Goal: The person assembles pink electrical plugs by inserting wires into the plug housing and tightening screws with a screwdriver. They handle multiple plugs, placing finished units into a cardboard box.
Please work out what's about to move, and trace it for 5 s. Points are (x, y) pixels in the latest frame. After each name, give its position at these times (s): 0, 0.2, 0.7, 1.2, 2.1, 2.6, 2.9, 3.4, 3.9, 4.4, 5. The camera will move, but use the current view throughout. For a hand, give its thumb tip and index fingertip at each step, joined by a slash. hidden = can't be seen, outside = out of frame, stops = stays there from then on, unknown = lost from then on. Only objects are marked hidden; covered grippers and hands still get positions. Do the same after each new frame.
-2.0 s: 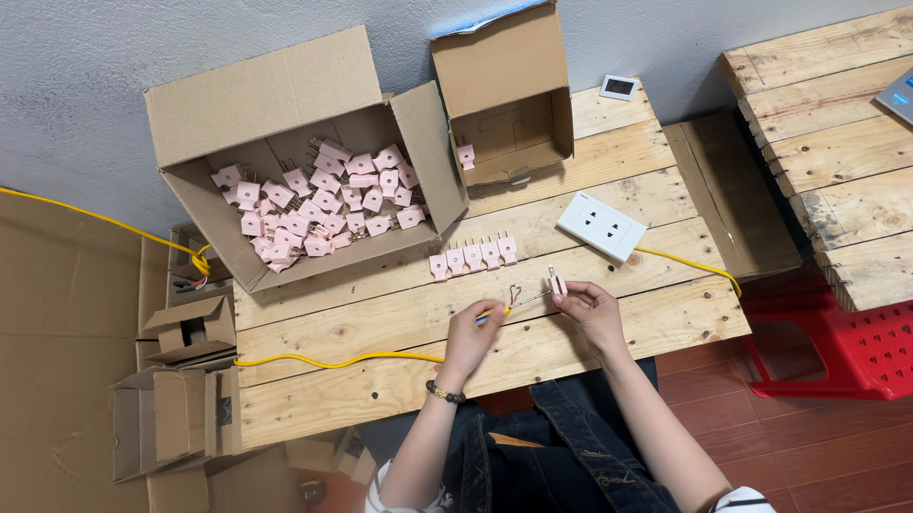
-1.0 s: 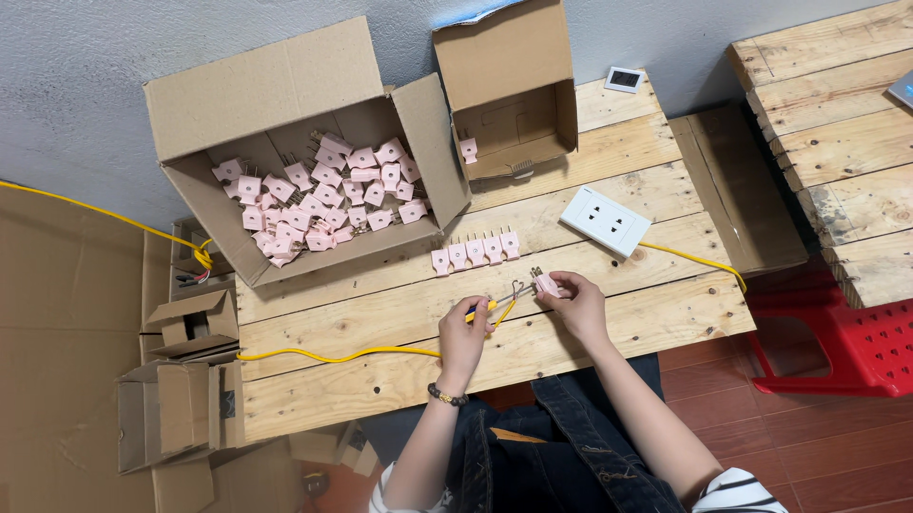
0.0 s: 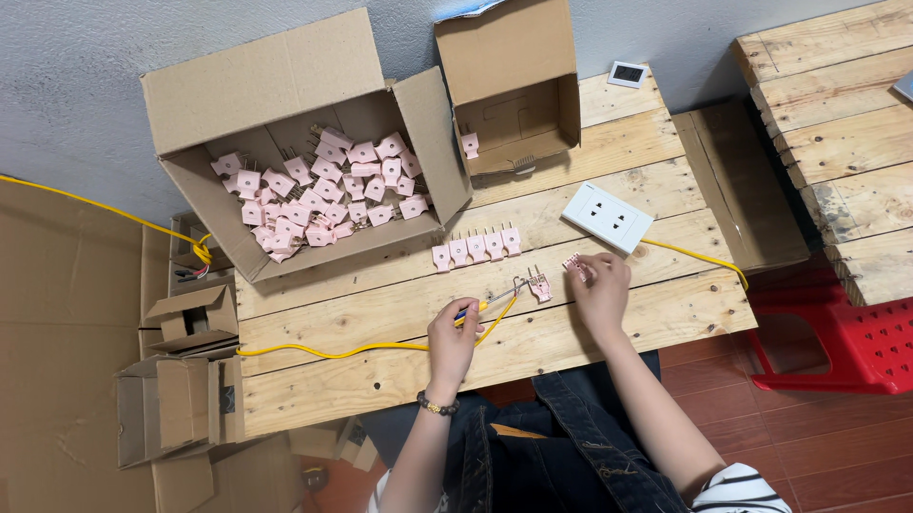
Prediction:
yellow and blue screwdriver: (486, 304) (479, 307) (474, 310) (473, 310) (479, 321) (487, 327) (493, 341) stops
brass plug pin with screw terminal: (538, 272) hidden hidden hidden (545, 276) (560, 303) (562, 310) stops
left hand: (472, 306)/(477, 304) (466, 307)/(473, 305) (461, 311)/(468, 310) (461, 312)/(466, 311) (460, 315)/(469, 313) (482, 340)/(480, 325) (489, 353)/(488, 334) (487, 352)/(488, 337) (487, 354)/(496, 331) (480, 348)/(489, 339) (486, 351)/(491, 328)
right hand: (572, 270)/(578, 261) (538, 279)/(545, 278) (532, 273)/(539, 275) (529, 274)/(539, 270) (552, 269)/(544, 263) (572, 300)/(566, 290) (570, 311)/(566, 300) stops

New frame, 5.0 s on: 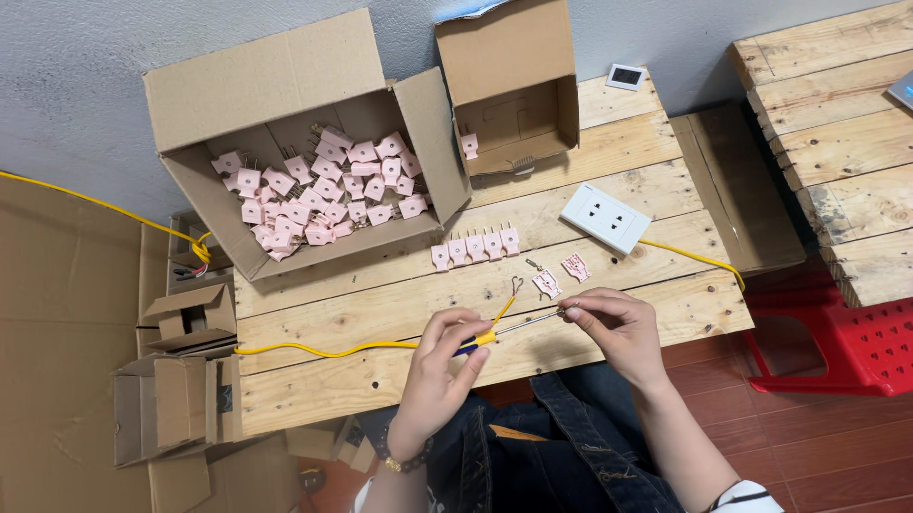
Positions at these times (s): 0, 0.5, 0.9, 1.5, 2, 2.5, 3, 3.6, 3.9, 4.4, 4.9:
yellow and blue screwdriver: (492, 336) (490, 335) (490, 335) (444, 301) (437, 295) stops
brass plug pin with screw terminal: (564, 311) (562, 312) (563, 311) (573, 308) (582, 307) (571, 310) (560, 310) (557, 312) (557, 316) (553, 322) (558, 326)
left hand: (485, 350)/(490, 327) (474, 340)/(484, 331) (477, 338)/(482, 320) (442, 309)/(441, 301) (497, 324)/(489, 322) (500, 333)/(507, 326) (507, 353)/(511, 341) (507, 352)/(511, 340) (506, 351)/(509, 339) (486, 334)/(488, 329) (429, 302)/(431, 289)
right hand: (567, 311)/(562, 306) (566, 315)/(561, 307) (566, 313)/(561, 306) (581, 304)/(577, 296) (594, 303)/(592, 291) (581, 305)/(582, 301) (570, 313)/(569, 309) (567, 314)/(565, 312) (563, 319)/(562, 313) (559, 319)/(562, 309) (564, 324)/(566, 315)

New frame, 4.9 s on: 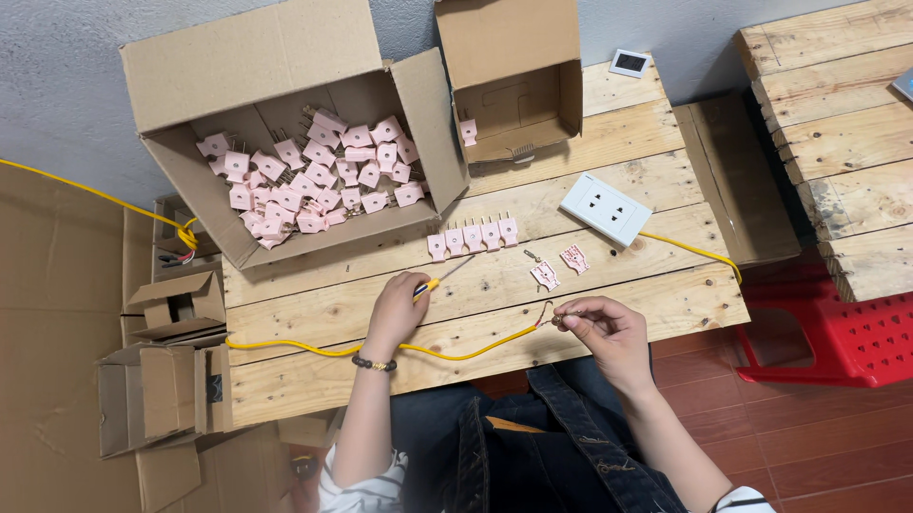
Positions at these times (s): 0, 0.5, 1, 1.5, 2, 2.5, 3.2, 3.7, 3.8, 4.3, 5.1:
yellow and blue screwdriver: (437, 282) (473, 326) (481, 346) (482, 345) (485, 349) (492, 354) (488, 351) (487, 352) (482, 351) (484, 342) (503, 355)
brass plug pin with screw terminal: (559, 321) (559, 323) (557, 329) (552, 335) (551, 336) (553, 335) (555, 334) (554, 337) (554, 336) (557, 329) (561, 302)
left hand: (427, 294)/(428, 280) (466, 339)/(468, 323) (471, 353)/(472, 342) (469, 357)/(474, 356) (475, 355)/(476, 334) (483, 370)/(487, 354) (476, 354)/(482, 331) (479, 360)/(480, 342) (476, 353)/(472, 325) (480, 348)/(483, 327) (498, 353)/(499, 341)
right hand: (565, 319)/(568, 310) (564, 323)/(568, 316) (565, 331)/(564, 327) (558, 336)/(557, 333) (555, 337)/(555, 332) (557, 337)/(556, 332) (562, 332)/(561, 330) (558, 336)/(555, 333) (557, 336)/(557, 333) (563, 328)/(562, 323) (616, 274)/(576, 280)

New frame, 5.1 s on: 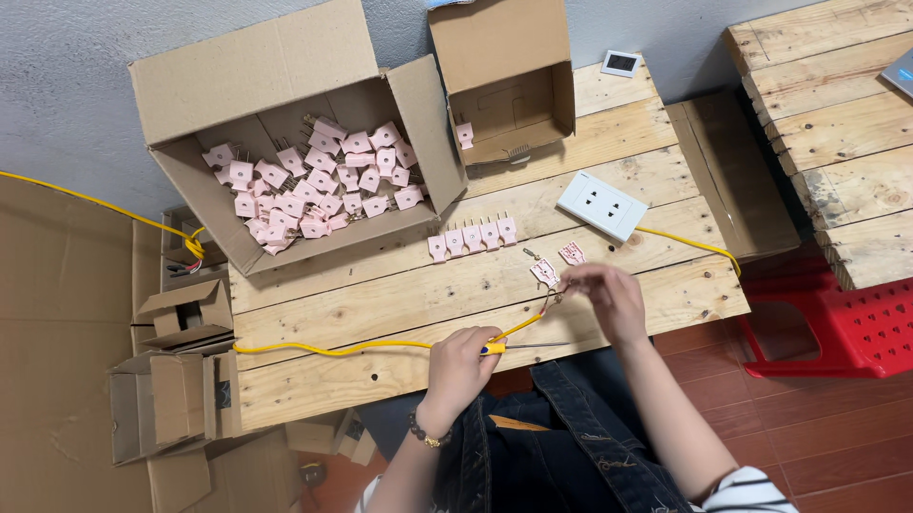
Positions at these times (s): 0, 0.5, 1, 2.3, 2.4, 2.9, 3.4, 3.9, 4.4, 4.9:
yellow and blue screwdriver: (504, 348) (507, 350) (505, 312) (509, 336) stops
brass plug pin with screw terminal: (559, 295) (564, 298) (534, 258) (525, 254) stops
brass plug pin with screw terminal: (531, 252) (531, 252) (567, 242) (578, 314) (578, 315) (574, 314) stops
left hand: (499, 347)/(500, 336) (501, 352)/(503, 340) (504, 320)/(500, 318) (498, 351)/(493, 337) (498, 351)/(494, 337) (493, 349)/(502, 336) (494, 353)/(493, 328) (491, 349)/(499, 331) (483, 338)/(487, 327) (494, 347)/(499, 322)
right hand: (612, 265)/(573, 274) (531, 255)/(536, 251) (575, 240)/(573, 238) (586, 313)/(579, 308) (586, 314)/(579, 308) (580, 312)/(576, 311) (577, 311)/(572, 308) stops

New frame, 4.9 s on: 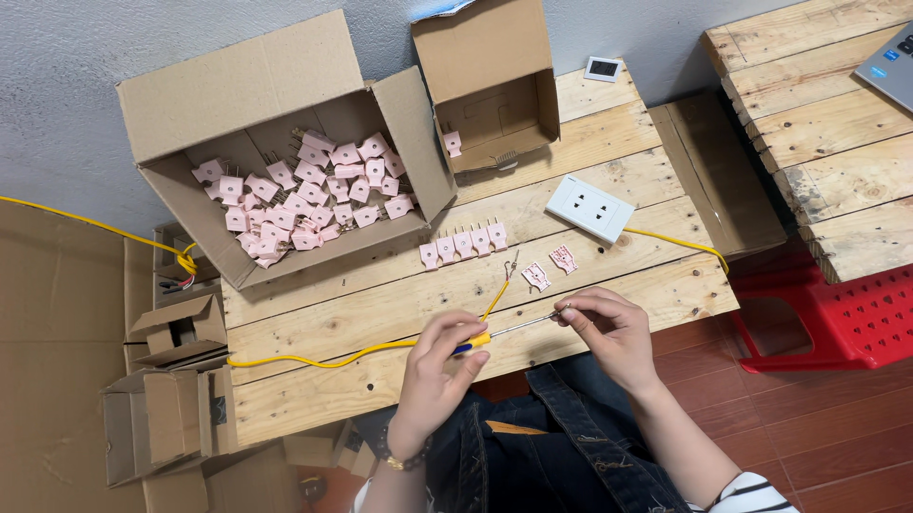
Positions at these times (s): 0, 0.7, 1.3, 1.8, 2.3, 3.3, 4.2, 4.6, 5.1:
yellow and blue screwdriver: (488, 336) (452, 305) (430, 297) (428, 294) (428, 294) (428, 294) (428, 294) (430, 293) (445, 293)
brass plug pin with screw terminal: (514, 262) (514, 262) (514, 262) (516, 263) (537, 278) (555, 360) (555, 353) stops
brass plug pin with screw terminal: (558, 315) (566, 295) (584, 291) (593, 291) (583, 296) (553, 333) stops
left hand: (484, 354)/(488, 329) (450, 310)/(441, 296) (430, 307)/(431, 296) (484, 316)/(493, 300) (498, 328)/(515, 300) (512, 357)/(546, 349) (513, 357)/(545, 348) (423, 310)/(426, 289) (429, 298)/(440, 288)
right hand: (563, 310)/(558, 310) (568, 299)/(564, 291) (590, 290)/(589, 283) (601, 292)/(599, 283) (592, 294)/(592, 286) (560, 330)/(558, 321) (554, 324)/(552, 320) stops

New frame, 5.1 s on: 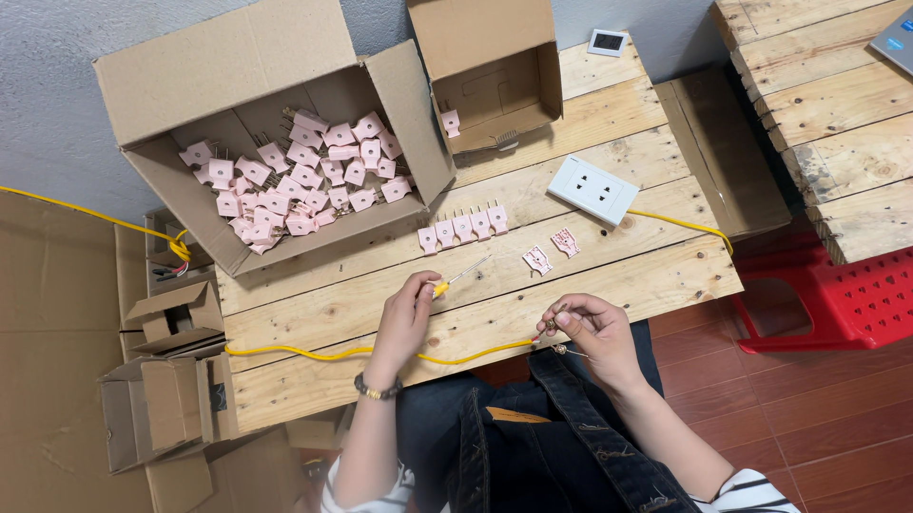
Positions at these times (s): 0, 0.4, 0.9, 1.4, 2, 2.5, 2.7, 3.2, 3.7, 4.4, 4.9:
yellow and blue screwdriver: (445, 285) (473, 338) (472, 345) (471, 344) (475, 344) (486, 346) (475, 346) (476, 320) (426, 279) stops
brass plug pin with screw terminal: (566, 351) (562, 350) (560, 349) (557, 351) (561, 352) (561, 348) (559, 349) (566, 348) (561, 338) (563, 310) (569, 315)
brass plug pin with screw terminal: (551, 325) (549, 322) (547, 321) (547, 321) (546, 322) (549, 318) (547, 321) (550, 316) (555, 313) (544, 288) (551, 291)
left hand: (428, 290)/(440, 279) (465, 356)/(465, 337) (463, 357)/(467, 343) (463, 347)/(454, 321) (464, 348)/(454, 321) (471, 361)/(493, 346) (469, 351)/(462, 313) (464, 323)/(471, 313) (423, 288)/(422, 279) (519, 331)/(517, 329) (525, 338)/(523, 338)
right hand: (555, 316)/(552, 311) (556, 317)/(553, 313) (554, 317)/(553, 314) (552, 317)/(549, 316) (552, 317)/(550, 314) (556, 314)/(554, 311) (553, 317)/(551, 314) (554, 310)/(549, 308) (562, 309)/(558, 306) (564, 252)/(562, 248) (558, 240)/(562, 237)

